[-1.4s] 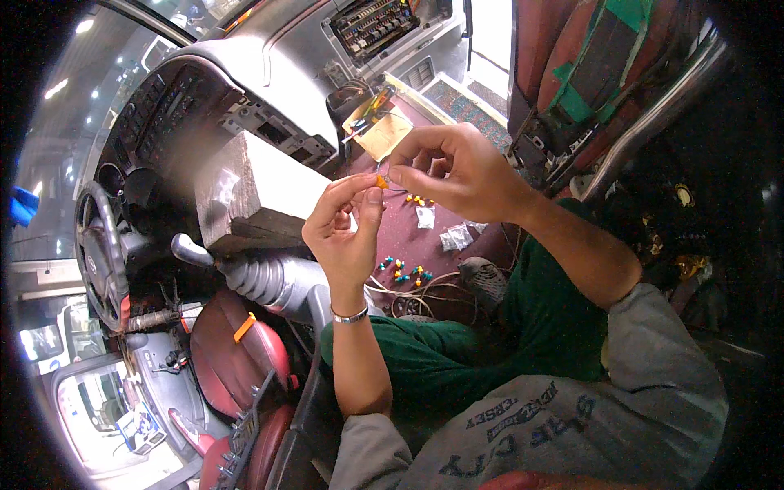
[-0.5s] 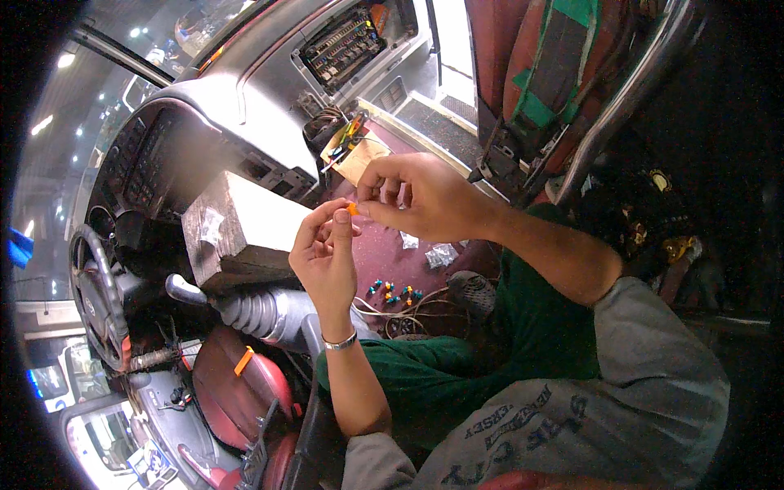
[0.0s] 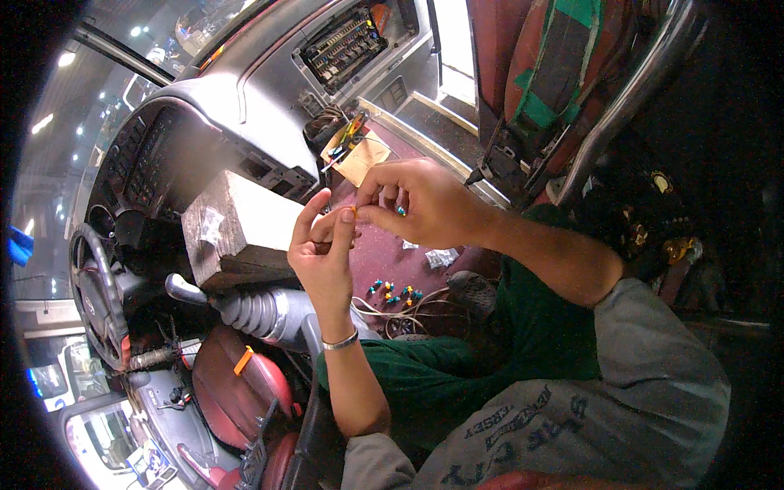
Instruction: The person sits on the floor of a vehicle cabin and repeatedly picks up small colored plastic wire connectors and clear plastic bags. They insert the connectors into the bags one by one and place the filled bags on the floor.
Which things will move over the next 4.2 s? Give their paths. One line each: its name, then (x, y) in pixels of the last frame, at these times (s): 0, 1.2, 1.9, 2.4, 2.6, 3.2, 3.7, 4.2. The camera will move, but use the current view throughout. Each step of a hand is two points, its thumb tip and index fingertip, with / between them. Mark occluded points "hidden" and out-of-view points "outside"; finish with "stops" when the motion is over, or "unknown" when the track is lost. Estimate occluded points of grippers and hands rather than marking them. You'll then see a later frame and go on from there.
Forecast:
left hand: (347, 213)/(328, 195) (352, 220)/(340, 206) (362, 220)/(349, 202) (343, 214)/(339, 198) (349, 213)/(342, 200) (352, 217)/(343, 203) (361, 219)/(351, 207) (358, 214)/(339, 193)
right hand: (365, 216)/(366, 204) (366, 208)/(369, 209) (369, 210)/(369, 208) (368, 202)/(373, 195) (366, 203)/(370, 197) (365, 209)/(368, 205) (367, 214)/(371, 216) (367, 199)/(373, 203)

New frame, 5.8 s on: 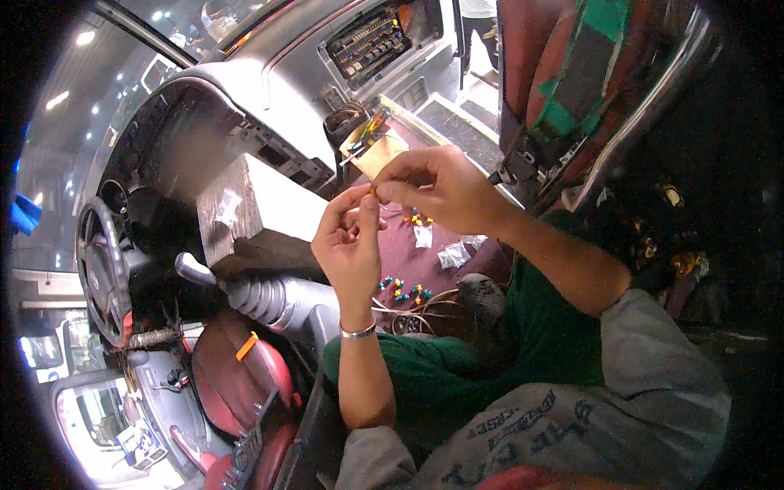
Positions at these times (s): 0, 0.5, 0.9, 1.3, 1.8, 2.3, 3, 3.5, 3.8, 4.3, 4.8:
left hand: (374, 199)/(367, 188) (381, 203)/(368, 185) (385, 205)/(376, 192) (383, 206)/(375, 193) (376, 198)/(371, 187) (375, 201)/(371, 191) (377, 202)/(369, 191) (377, 201)/(369, 190) (373, 199)/(369, 190) (373, 195)/(371, 188) (377, 242)/(358, 228)
right hand: (385, 192)/(385, 191) (394, 186)/(398, 189) (392, 190)/(396, 198) (387, 192)/(388, 202) (396, 195)/(393, 184) (393, 194)/(394, 193) (383, 196)/(384, 200) (390, 186)/(389, 187) (397, 197)/(391, 188) (391, 200)/(391, 191) (444, 191)/(448, 190)

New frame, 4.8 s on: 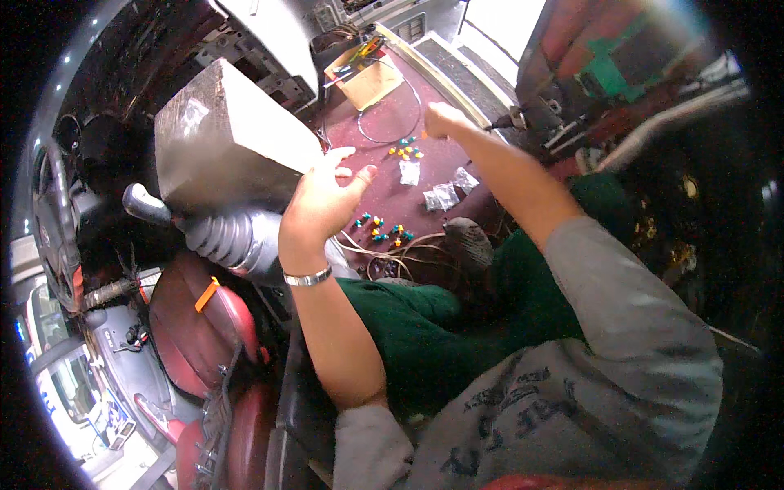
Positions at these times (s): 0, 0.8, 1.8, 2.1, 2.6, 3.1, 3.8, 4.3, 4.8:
small teal plastic connector: hidden hidden hidden hidden hidden hidden (304, 95) (326, 90) (323, 100)
left hand: (372, 173)/(345, 156) (345, 172)/(325, 157) (368, 169)/(348, 156) (369, 171)/(350, 155) (368, 168)/(350, 153) (366, 171)/(349, 157) (314, 106)/(300, 99) (323, 103)/(309, 94) (320, 112)/(283, 86)
right hand: (434, 130)/(437, 129) (432, 169)/(431, 167) (417, 235)/(406, 227) (419, 233)/(406, 228) (416, 240)/(408, 229) (412, 243)/(406, 231) (315, 92)/(314, 82) (353, 97)/(356, 94) (351, 101)/(355, 95)

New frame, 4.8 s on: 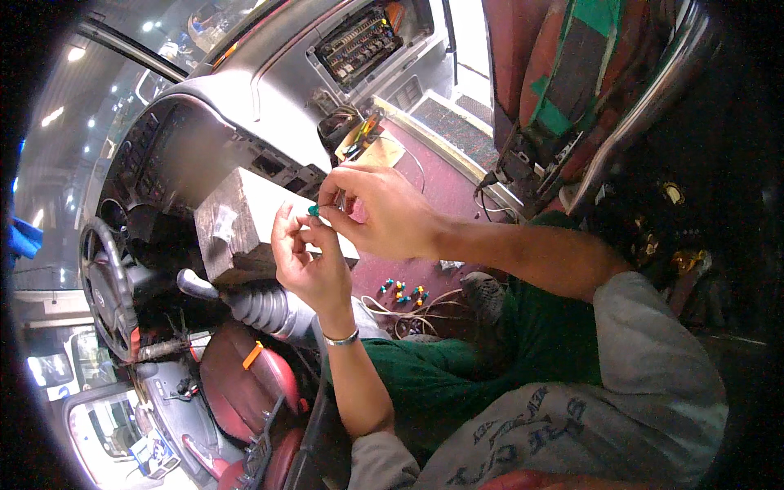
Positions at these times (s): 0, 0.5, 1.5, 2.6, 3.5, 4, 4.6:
small teal plastic connector: (314, 211) (308, 210) (332, 227) (326, 214) (300, 223) (301, 228) (315, 215)
left hand: (316, 218)/(286, 202) (307, 216)/(277, 200) (323, 226)/(328, 215) (323, 216)/(318, 221) (294, 224)/(298, 225) (298, 230)/(306, 221) (305, 214)/(326, 223)
right hand: (331, 212)/(334, 205) (327, 207)/(327, 198) (341, 219)/(340, 207) (345, 205)/(345, 201) (350, 154)/(346, 152) (350, 176)/(344, 171) (351, 167)/(346, 174)

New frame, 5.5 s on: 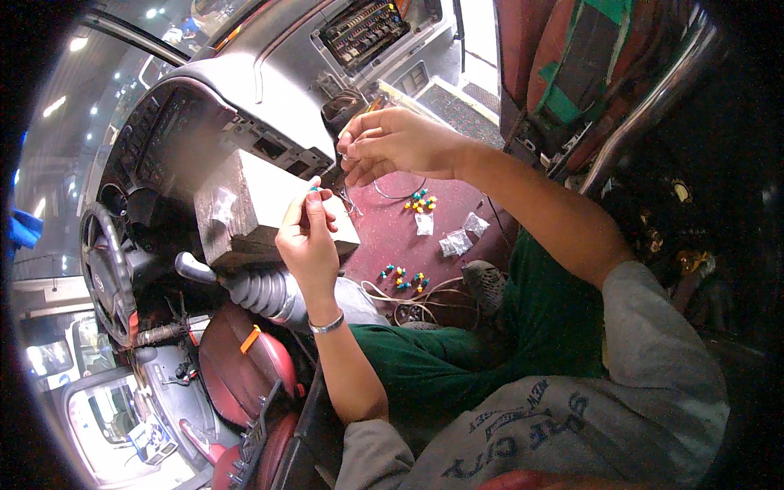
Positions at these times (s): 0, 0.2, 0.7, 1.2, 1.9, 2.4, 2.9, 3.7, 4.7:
small teal plastic connector: (315, 190) (322, 188) (335, 187) (334, 186) (332, 185) (329, 188) (307, 189) hidden hidden
left hand: (313, 190)/(322, 184) (319, 192)/(322, 181) (333, 192)/(328, 186) (334, 193)/(326, 185) (335, 191)/(320, 179) (333, 192)/(322, 188) (308, 194)/(304, 193) (277, 197)/(275, 176) (286, 194)/(288, 176)
right hand: (349, 151)/(343, 155) (350, 162)/(348, 169) (346, 188)/(342, 180) (345, 190)/(344, 181) (344, 187)/(344, 177) (342, 194)/(343, 183) (347, 188)/(343, 176) (422, 319)/(415, 319) (464, 239)/(459, 224)

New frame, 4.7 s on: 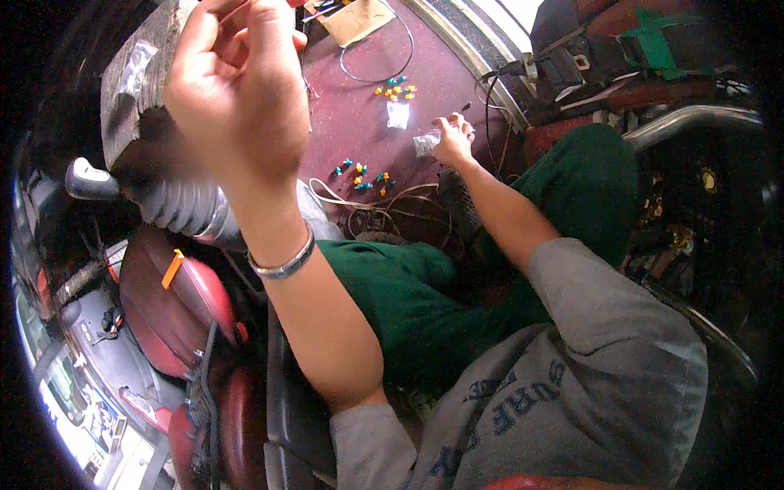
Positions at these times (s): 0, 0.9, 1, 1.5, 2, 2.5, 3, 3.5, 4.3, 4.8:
small teal plastic connector: hidden hidden hidden hidden (279, 55) (276, 62) (285, 57) (314, 57) (334, 46) (335, 47)
small clear plastic bag: (435, 141) (373, 19) (405, 7) outside outside outside outside (397, 13) outside outside
left hand: outside (275, 10)/(312, 48) (344, 2)/(344, 47) (361, 14)/(304, 56) (386, 30)/(316, 51) (354, 20)/(309, 50) (374, 6)/(309, 58) (390, 13)/(344, 49) (384, 23)/(354, 55) (391, 27)/(356, 54)
right hand: (438, 141)/(434, 124) (385, 7)/outside (385, 6)/outside (418, 6)/outside (435, 1)/outside (406, 6)/outside (391, 3)/(403, 6) (409, 28)/(415, 35) (416, 18)/(415, 13) (418, 30)/(395, 18)

